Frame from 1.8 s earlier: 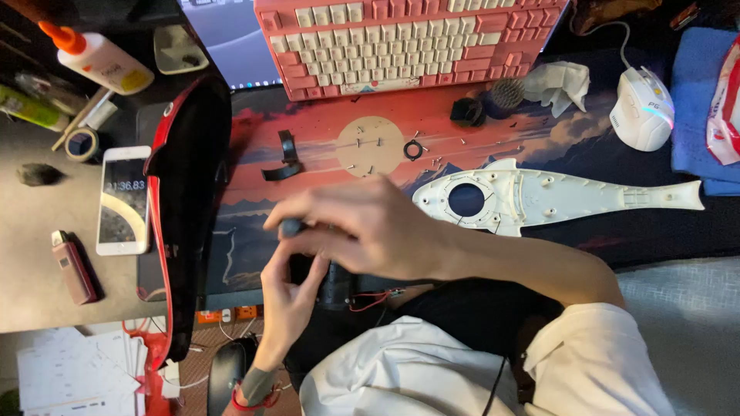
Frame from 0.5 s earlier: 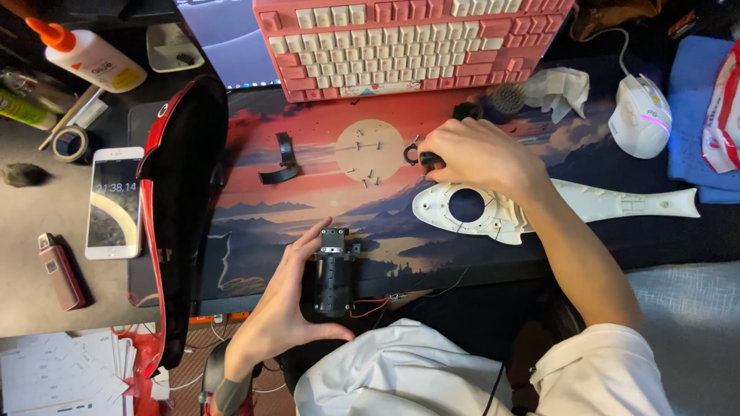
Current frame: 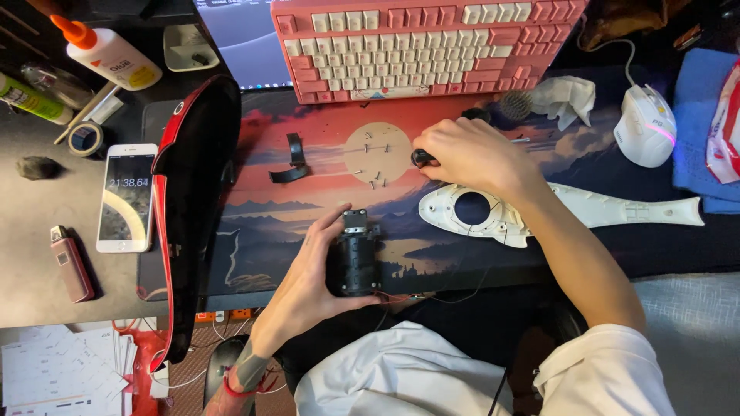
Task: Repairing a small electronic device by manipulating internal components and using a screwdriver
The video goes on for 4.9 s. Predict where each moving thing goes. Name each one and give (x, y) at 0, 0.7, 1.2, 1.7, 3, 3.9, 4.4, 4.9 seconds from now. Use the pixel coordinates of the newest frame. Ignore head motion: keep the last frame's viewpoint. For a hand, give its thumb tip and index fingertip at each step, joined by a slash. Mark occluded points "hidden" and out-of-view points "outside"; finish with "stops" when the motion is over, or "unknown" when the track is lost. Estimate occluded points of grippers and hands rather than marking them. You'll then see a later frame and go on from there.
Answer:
black-handled screwdriver: (424, 157) (388, 133) (389, 187) (382, 199) (373, 202) (376, 158) (365, 175) (361, 177)
left hand: (378, 304)/(350, 221) (377, 302)/(349, 220) (375, 301)/(340, 217) (374, 302)/(339, 209) stops
right hand: (425, 171)/(434, 164) (374, 145)/(378, 132) (361, 206)/(355, 205) (356, 211)/(355, 211) (353, 213)/(362, 213) (361, 170)/(341, 164) (345, 194)/(342, 186) (343, 197)/(342, 190)

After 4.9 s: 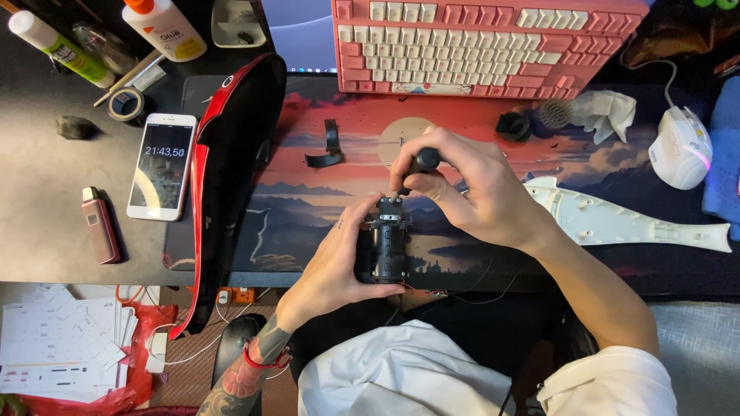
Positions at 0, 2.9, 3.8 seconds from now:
black-handled screwdriver: (424, 162) (416, 206) (409, 177)
right hand: (407, 179)/(400, 174) (388, 238)/(392, 208) (400, 193)/(375, 181)

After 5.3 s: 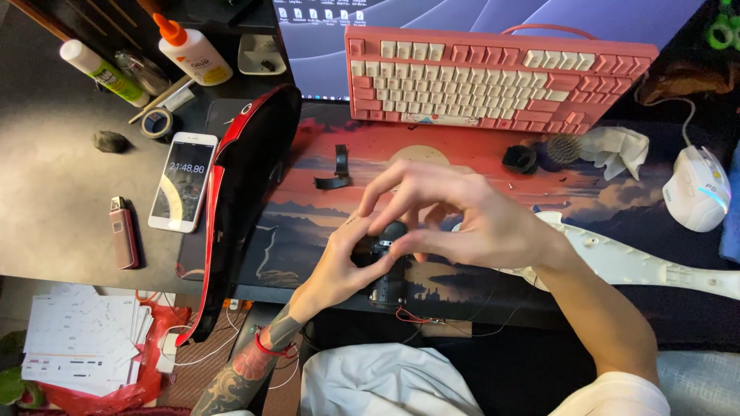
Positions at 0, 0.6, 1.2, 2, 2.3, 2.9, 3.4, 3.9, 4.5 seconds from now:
black-handled screwdriver: (394, 232) (405, 210) (392, 215) (402, 205) (399, 225) (397, 217) (402, 209) (391, 210) (399, 208)
left hand: (397, 252)/(396, 213) (398, 253)/(394, 228) (396, 254)/(389, 228) (397, 254)/(393, 228) (397, 253)/(388, 237) (397, 253)/(392, 225) stops
right hand: (391, 235)/(383, 224) (386, 230)/(415, 198) (401, 210)/(362, 206) (391, 220)/(391, 197) (389, 242)/(403, 222) (378, 236)/(398, 212) (400, 231)/(390, 214) (381, 226)/(353, 208) (380, 233)/(397, 207)

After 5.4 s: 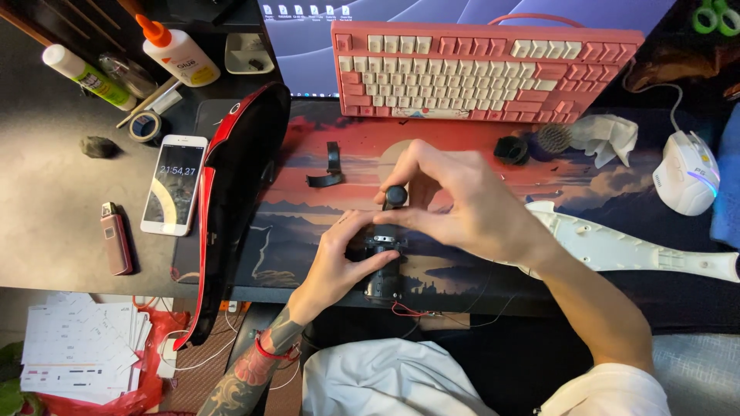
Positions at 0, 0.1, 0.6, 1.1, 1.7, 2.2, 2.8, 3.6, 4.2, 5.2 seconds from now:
black-handled screwdriver: (394, 198) (393, 196) (386, 212) (388, 213) (385, 207) (412, 176) (409, 221) (409, 198) (412, 222) (401, 231)
left hand: (396, 256)/(388, 219) (396, 255)/(388, 219) (395, 254)/(386, 218) (397, 255)/(387, 220) (395, 255)/(384, 216) (390, 249)/(386, 209) (381, 247)/(374, 215) (384, 248)/(376, 218) (381, 244)/(383, 239) (382, 242)/(378, 234)
right hand: (381, 226)/(395, 196) (377, 222)/(402, 197) (365, 209)/(399, 211) (390, 226)/(371, 218) (377, 218)/(387, 195) (395, 192)/(395, 178) (400, 236)/(387, 227) (398, 219)/(378, 203) (406, 241)/(391, 224) (385, 254)/(391, 233)

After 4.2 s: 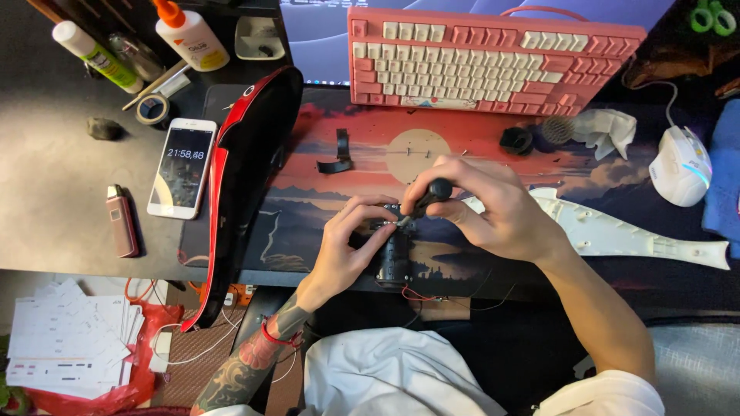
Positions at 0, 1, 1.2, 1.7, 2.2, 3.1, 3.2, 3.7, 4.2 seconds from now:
black-handled screwdriver: (434, 194) (421, 204) (418, 216) (388, 223) (407, 202) (411, 190) (410, 186) (397, 214) hidden
left hand: (392, 226)/(394, 221) (393, 225)/(389, 216) (392, 228)/(390, 218) (369, 234)/(364, 227) (388, 228)/(384, 219) (392, 224)/(389, 216) (393, 223)/(389, 215) (384, 224)/(384, 216) (378, 223)/(377, 219)
right hand: (429, 211)/(411, 197) (406, 227)/(411, 206) (402, 234)/(406, 212) (377, 237)/(386, 216) (384, 221)/(391, 202) (389, 208)/(406, 192) (386, 205)/(407, 192) (374, 231)/(391, 211) (390, 219)/(361, 188)

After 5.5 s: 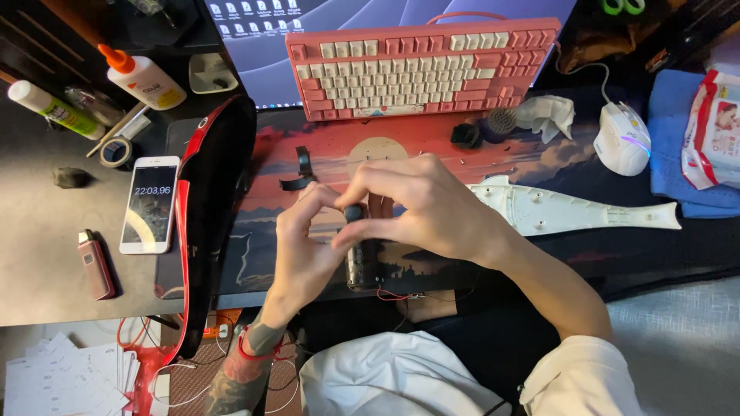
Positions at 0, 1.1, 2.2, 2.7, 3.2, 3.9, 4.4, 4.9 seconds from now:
black-handled screwdriver: (355, 214) (364, 205) (338, 204) (342, 206) (333, 223) (370, 198) (483, 140) (435, 164)
black motor assembly with wires: (362, 254) (363, 254) (353, 254) (358, 247) (350, 246) (357, 243) (357, 253) (360, 236)
left hand: (364, 225)/(347, 215) (364, 218)/(347, 214) (348, 217)/(351, 204) (369, 273)/(357, 220) (369, 276)/(362, 231) (376, 275)/(366, 210) (373, 279)/(351, 216) (378, 262)/(317, 209)
right hand: (341, 247)/(340, 211) (351, 235)/(348, 201) (350, 212)/(309, 192) (348, 220)/(330, 204) (326, 236)/(330, 214) (355, 207)/(376, 190) (460, 146)/(460, 128) (428, 176)/(419, 163)

